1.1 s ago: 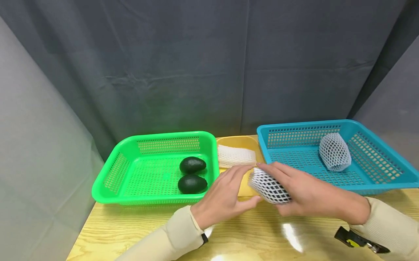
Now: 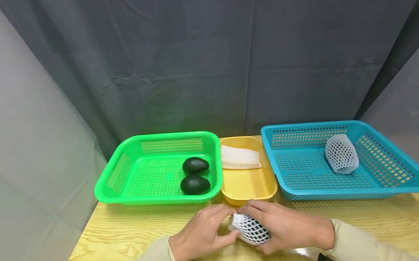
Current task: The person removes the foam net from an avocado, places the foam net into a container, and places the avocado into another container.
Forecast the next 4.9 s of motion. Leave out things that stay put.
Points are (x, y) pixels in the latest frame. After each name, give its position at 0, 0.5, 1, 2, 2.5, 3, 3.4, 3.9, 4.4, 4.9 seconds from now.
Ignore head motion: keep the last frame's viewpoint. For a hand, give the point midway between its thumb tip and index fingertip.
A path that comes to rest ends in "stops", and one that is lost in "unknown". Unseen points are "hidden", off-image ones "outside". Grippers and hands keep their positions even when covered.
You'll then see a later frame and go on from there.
left hand: (245, 219) (240, 225) (239, 219) (236, 221) (240, 219) (243, 222) (242, 223) (245, 224) stops

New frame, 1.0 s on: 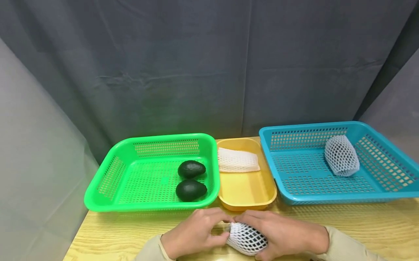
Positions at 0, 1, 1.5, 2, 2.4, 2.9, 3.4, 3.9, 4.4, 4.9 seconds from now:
left hand: (237, 225) (233, 228) (238, 226) (240, 229) (240, 230) (243, 231) stops

